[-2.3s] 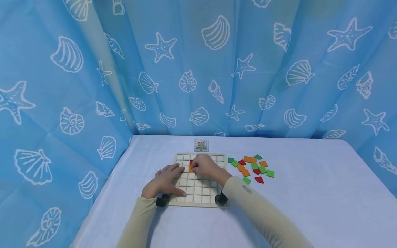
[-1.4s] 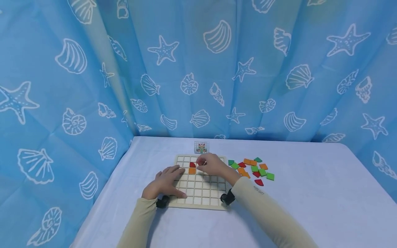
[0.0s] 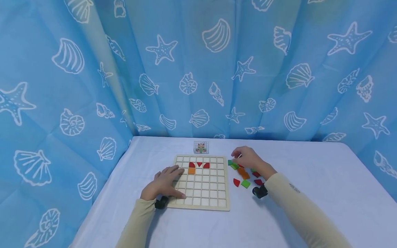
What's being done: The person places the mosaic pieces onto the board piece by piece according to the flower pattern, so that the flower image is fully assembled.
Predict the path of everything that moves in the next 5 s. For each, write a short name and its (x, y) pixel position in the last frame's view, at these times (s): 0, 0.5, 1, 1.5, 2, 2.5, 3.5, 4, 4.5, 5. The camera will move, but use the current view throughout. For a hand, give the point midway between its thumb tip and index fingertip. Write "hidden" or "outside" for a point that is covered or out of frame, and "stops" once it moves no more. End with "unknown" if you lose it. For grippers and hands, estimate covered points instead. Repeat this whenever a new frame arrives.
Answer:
orange square tile: (241, 171) (241, 171) (241, 169) (240, 168) (241, 168) (240, 167) (216, 161) (201, 168) (199, 170) (198, 171)
right hand: (233, 158) (238, 169) (239, 170) (239, 166) (240, 167) (239, 166) (216, 161) (204, 166) (202, 168) (202, 172)

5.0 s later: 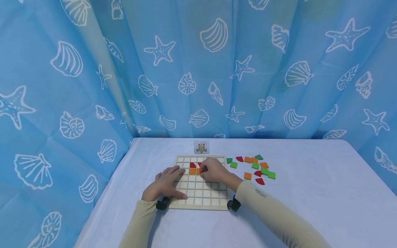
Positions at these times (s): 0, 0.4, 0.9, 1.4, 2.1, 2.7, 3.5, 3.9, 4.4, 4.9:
right hand: (203, 172) (203, 171) (210, 164) (217, 162) (226, 158) (226, 161) (257, 160) (265, 163) stops

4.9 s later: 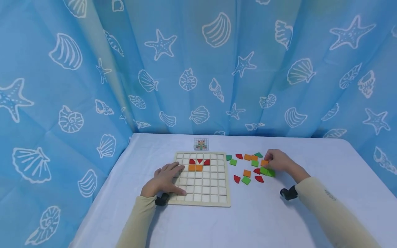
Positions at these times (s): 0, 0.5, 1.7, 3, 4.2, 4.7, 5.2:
orange square tile: (265, 163) (264, 162) (247, 146) (213, 161) (206, 168) stops
right hand: (265, 162) (264, 163) (247, 145) (215, 158) (208, 166) stops

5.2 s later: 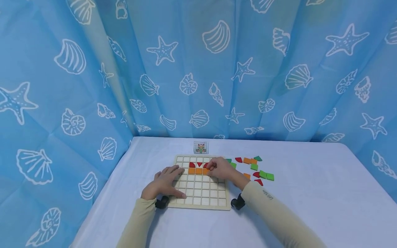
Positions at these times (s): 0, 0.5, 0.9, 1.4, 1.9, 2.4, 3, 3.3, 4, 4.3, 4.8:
orange square tile: (247, 161) (247, 161) (247, 161) (247, 161) (247, 161) (246, 161) (246, 160) (246, 160) (240, 148) (229, 151) (221, 152)
right hand: (210, 170) (214, 165) (233, 156) (246, 158) (245, 160) (245, 160) (245, 160) (245, 161) (239, 148) (229, 150) (220, 149)

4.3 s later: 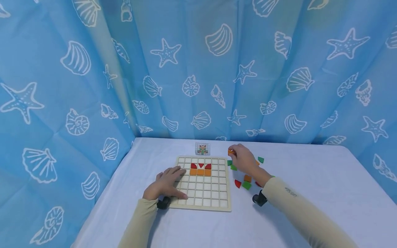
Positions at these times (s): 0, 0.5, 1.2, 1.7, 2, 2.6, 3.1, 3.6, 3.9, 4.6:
orange square tile: (231, 152) (223, 153) (206, 165) (201, 171) (200, 176) stops
right hand: (231, 152) (222, 150) (207, 162) (204, 169) (203, 172) (202, 174) (203, 176) (203, 177) (202, 177) (218, 164)

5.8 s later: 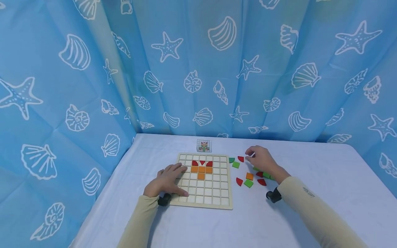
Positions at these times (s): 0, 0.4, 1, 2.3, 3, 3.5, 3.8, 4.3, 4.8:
dark green quarter-circle tile: (231, 160) (231, 160) (232, 158) (213, 166) (208, 165) (209, 167) (209, 170) (212, 168) hidden
right hand: (246, 155) (238, 157) (231, 158) (215, 163) (210, 163) (209, 168) (209, 168) (211, 167) (212, 164)

